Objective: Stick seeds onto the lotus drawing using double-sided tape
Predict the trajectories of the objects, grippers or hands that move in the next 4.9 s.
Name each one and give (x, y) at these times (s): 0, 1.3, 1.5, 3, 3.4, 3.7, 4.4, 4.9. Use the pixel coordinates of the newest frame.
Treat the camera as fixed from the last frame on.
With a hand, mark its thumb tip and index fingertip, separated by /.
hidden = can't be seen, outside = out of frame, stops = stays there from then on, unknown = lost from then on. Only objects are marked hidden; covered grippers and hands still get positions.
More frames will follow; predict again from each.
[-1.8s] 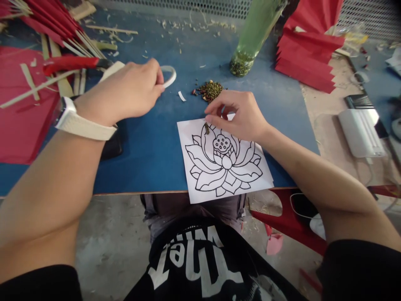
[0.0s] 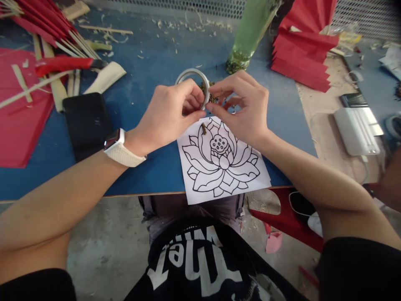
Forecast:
white double-sided tape roll: (192, 89) (197, 98) (193, 96) (197, 105) (173, 89) (168, 95) (163, 97) (163, 97)
short white strip of tape with backing: hidden (210, 103) (211, 100) hidden (206, 107) (205, 105) (203, 115) (205, 120)
left hand: (210, 116)/(201, 109) (209, 111)/(197, 118) (206, 110)/(193, 123) (199, 113)/(195, 126) (194, 95)/(177, 113) (183, 98)/(174, 110) (220, 114)/(199, 108) (210, 120)/(203, 101)
right hand: (205, 101)/(203, 101) (218, 101)/(222, 106) (205, 101)/(219, 97) (201, 110)/(198, 118) (206, 108)/(207, 113) (201, 111)/(203, 110) (199, 127)/(206, 116) (200, 123)/(206, 125)

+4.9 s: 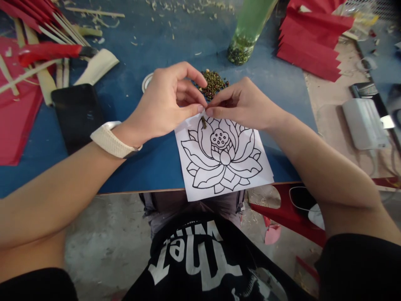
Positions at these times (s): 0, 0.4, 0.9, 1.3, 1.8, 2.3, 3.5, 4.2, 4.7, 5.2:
short white strip of tape with backing: (205, 113) (206, 116) (209, 122) (208, 125) (209, 125) (209, 126) (209, 124) (209, 122) hidden hidden
left hand: (210, 113)/(203, 92) (216, 117)/(203, 93) (210, 114)/(201, 102) (199, 111)/(200, 103) (203, 113)/(199, 104) (200, 116)/(200, 106) (201, 118)/(201, 107) (197, 121)/(206, 118) (196, 118)/(206, 128) (194, 119)/(207, 130)
right hand: (199, 116)/(206, 118) (201, 120)/(206, 103) (205, 127)/(209, 113) (205, 128)/(205, 122) (206, 127)/(206, 122) (208, 126)/(206, 123) (208, 131)/(209, 133) (212, 119)/(209, 124) (213, 129)/(216, 136) (219, 134)/(221, 142)

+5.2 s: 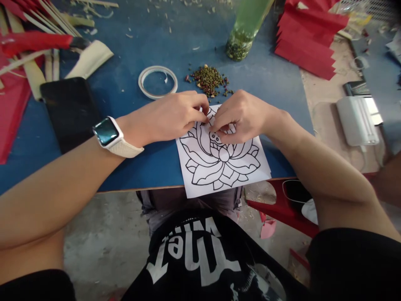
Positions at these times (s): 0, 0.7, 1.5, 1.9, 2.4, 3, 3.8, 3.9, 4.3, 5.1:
left hand: (192, 115)/(206, 127) (207, 122)/(211, 130) (208, 122)/(208, 129) (211, 124)/(207, 131) (210, 125)/(210, 130) (211, 118)/(209, 134) (210, 119)/(205, 129) (211, 123)/(204, 128) (209, 121)/(204, 129) (204, 123)/(203, 107)
right hand: (218, 131)/(219, 139) (224, 104)/(220, 109) (217, 111)/(213, 114) (217, 118)/(213, 118) (215, 123)/(210, 122) (210, 121)/(209, 121) (213, 120)/(210, 121) (215, 120)/(210, 122) (215, 121)/(213, 123) (209, 118)/(200, 124)

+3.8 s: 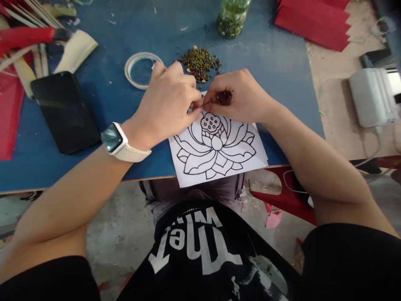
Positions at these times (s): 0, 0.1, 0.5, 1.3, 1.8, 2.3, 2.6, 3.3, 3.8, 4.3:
left hand: (201, 106)/(198, 119) (204, 111)/(198, 118) (201, 109)/(198, 118) (196, 111)/(194, 94) (195, 119)/(194, 95) (192, 116)/(196, 94) (192, 117)/(198, 95) (195, 120)/(194, 99) stops
right hand: (206, 108)/(203, 110) (208, 108)/(203, 110) (208, 108)/(205, 111) (201, 106)/(194, 113) (201, 104)/(193, 109) (206, 100)/(201, 111) (203, 103)/(203, 115) (201, 107)/(200, 110) (204, 113)/(213, 114) (201, 111)/(204, 112)

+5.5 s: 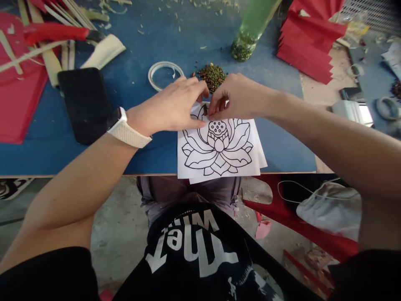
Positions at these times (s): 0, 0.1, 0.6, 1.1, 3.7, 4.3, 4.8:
right hand: (206, 119)/(211, 118) (206, 118)/(210, 118) (208, 117)/(210, 119) (210, 110)/(208, 113) (210, 107)/(207, 108) (213, 108)/(209, 114) (207, 110)/(207, 113)

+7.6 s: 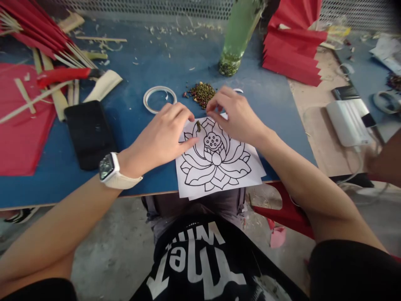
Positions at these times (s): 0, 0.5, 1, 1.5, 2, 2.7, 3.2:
left hand: (191, 137)/(192, 126) (194, 143)/(195, 128) (195, 144)/(195, 129) (195, 141)/(197, 128) (194, 141)/(200, 128) (195, 141)/(200, 127) (195, 142)/(200, 115)
right hand: (211, 110)/(207, 113) (202, 125)/(199, 127) (202, 126)/(201, 128) (204, 127)/(201, 131) (204, 129)/(202, 132) (221, 102)/(222, 101) (220, 105)/(215, 108)

